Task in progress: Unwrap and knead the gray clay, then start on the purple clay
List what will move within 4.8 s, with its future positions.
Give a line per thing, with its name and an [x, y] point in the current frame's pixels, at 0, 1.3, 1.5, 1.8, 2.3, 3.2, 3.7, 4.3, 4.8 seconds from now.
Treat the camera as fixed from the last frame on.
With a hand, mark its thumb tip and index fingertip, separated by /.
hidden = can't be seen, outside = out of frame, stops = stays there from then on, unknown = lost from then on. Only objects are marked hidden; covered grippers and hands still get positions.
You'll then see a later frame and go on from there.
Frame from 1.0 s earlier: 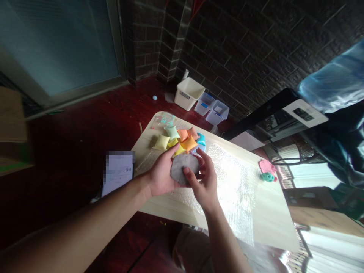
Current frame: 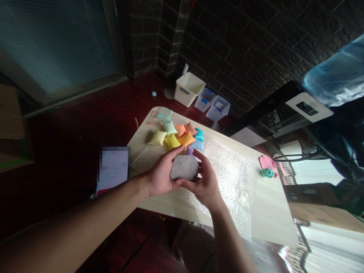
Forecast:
gray clay: [184, 168] [185, 174] [183, 175] [179, 176] [180, 174] hidden hidden [180, 178] [177, 180]
left hand: [186, 148]/[197, 153] [186, 155]/[200, 159] [183, 154]/[200, 155] [185, 156]/[197, 157] [188, 160]/[199, 161] [187, 165]/[200, 158] unknown
right hand: [177, 181]/[192, 150] [191, 169]/[196, 148] [176, 173]/[181, 148] [181, 171]/[181, 150] [181, 176]/[185, 150] [176, 185]/[177, 153] [177, 187]/[173, 153] [178, 183]/[183, 152] [170, 189]/[179, 155]

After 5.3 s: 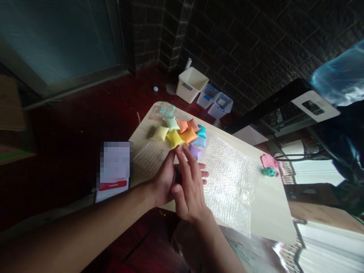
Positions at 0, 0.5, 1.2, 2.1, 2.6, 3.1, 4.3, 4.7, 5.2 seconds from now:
gray clay: [177, 176] [181, 169] [181, 167] [182, 168] [182, 168] [182, 169] [182, 167] [182, 166] [180, 161]
left hand: [182, 147]/[208, 162] [177, 140]/[201, 149] [177, 139]/[203, 148] [179, 140]/[204, 151] [180, 141]/[202, 150] [181, 142]/[204, 153] [180, 140]/[200, 150] [176, 137]/[199, 144] [172, 134]/[200, 144]
right hand: [172, 186]/[179, 151] [183, 182]/[181, 162] [179, 184]/[179, 166] [178, 181]/[177, 167] [177, 181]/[176, 168] [184, 184]/[182, 170] [189, 174]/[189, 165] [194, 179]/[189, 171] [183, 181]/[180, 172]

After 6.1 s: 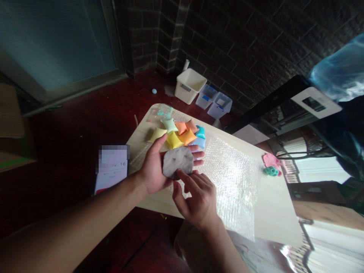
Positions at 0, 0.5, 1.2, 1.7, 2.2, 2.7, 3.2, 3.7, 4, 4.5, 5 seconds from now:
gray clay: [178, 162] [175, 158] [175, 158] [175, 158] [176, 159] [175, 158] [175, 158] [177, 158] [180, 161] [197, 151] [197, 151]
left hand: [168, 134]/[198, 143] [166, 133]/[192, 140] [166, 132]/[194, 141] [165, 131]/[194, 137] [167, 133]/[195, 140] [167, 133]/[194, 142] [167, 135]/[189, 142] [169, 134]/[191, 143] [172, 135]/[194, 146] [196, 153]/[196, 155] [199, 157]/[197, 153]
right hand: [176, 182]/[176, 172] [181, 183]/[177, 171] [174, 184]/[173, 163] [174, 184]/[174, 161] [176, 186]/[174, 168] [188, 178]/[186, 165] [195, 167]/[194, 160] [191, 165]/[194, 168] [183, 169]/[184, 180] [202, 157]/[195, 170] [205, 157]/[202, 169]

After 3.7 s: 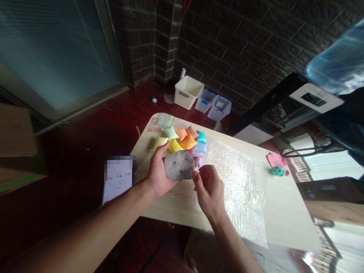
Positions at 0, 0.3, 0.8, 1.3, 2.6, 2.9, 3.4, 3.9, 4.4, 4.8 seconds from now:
gray clay: [179, 165] [182, 168] [198, 157] [198, 157] [200, 156] [200, 156] [200, 156] [200, 157] [199, 158] [196, 162]
left hand: [170, 142]/[192, 150] [173, 143]/[194, 153] [197, 159]/[198, 160] [200, 163]/[199, 159] [197, 161]/[198, 162] [198, 162]/[199, 163] [197, 164]/[195, 165] [197, 165]/[195, 167] [198, 166]/[193, 163] [196, 158]/[195, 159]
right hand: [193, 171]/[196, 174] [186, 176]/[188, 187] [203, 163]/[197, 176] [206, 162]/[205, 174] [204, 164]/[203, 170] [205, 164]/[203, 170] [201, 165]/[202, 174] [201, 166]/[202, 173] [204, 164]/[201, 171] [202, 166]/[202, 175]

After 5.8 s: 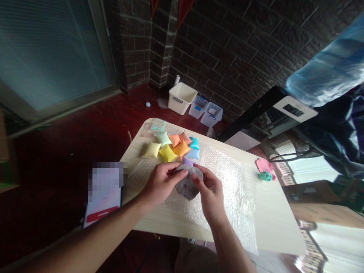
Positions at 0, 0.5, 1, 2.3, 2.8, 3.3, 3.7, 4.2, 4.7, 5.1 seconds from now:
gray clay: [189, 181] [191, 178] [191, 173] [190, 189] [186, 196] [188, 193] [186, 194] stops
left hand: [190, 171]/[191, 173] [195, 175]/[192, 172] [193, 173]/[191, 167] [190, 173]/[188, 179] [188, 174]/[186, 185] [187, 173]/[186, 186] [186, 173]/[185, 185] [181, 168]/[183, 185] [183, 168]/[182, 184] [184, 169]/[183, 183]
right hand: [193, 174]/[194, 166] [198, 171]/[196, 167] [198, 171]/[196, 173] [192, 171]/[192, 182] [190, 171]/[189, 187] [192, 169]/[191, 186] [190, 171]/[189, 186] [182, 176]/[183, 176] [184, 176]/[183, 181] [190, 172]/[187, 186]

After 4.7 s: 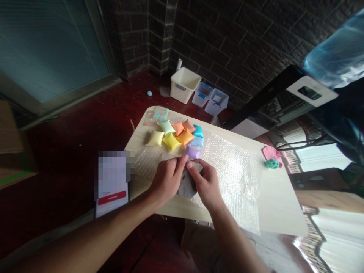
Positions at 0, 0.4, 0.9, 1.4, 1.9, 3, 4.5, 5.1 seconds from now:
gray clay: [189, 180] [189, 179] [190, 178] [190, 174] [191, 172] [191, 175] [193, 181] [195, 177]
left hand: [186, 156]/[186, 171] [188, 156]/[187, 170] [196, 163]/[191, 172] [190, 155]/[186, 169] [187, 153]/[185, 167] [187, 154]/[183, 169] [196, 164]/[191, 174] [197, 165]/[196, 171]
right hand: [187, 163]/[186, 169] [194, 159]/[191, 173] [200, 156]/[195, 171] [193, 159]/[193, 175] [201, 155]/[198, 173] [207, 155]/[209, 176] [201, 158]/[198, 166] [205, 156]/[201, 163]

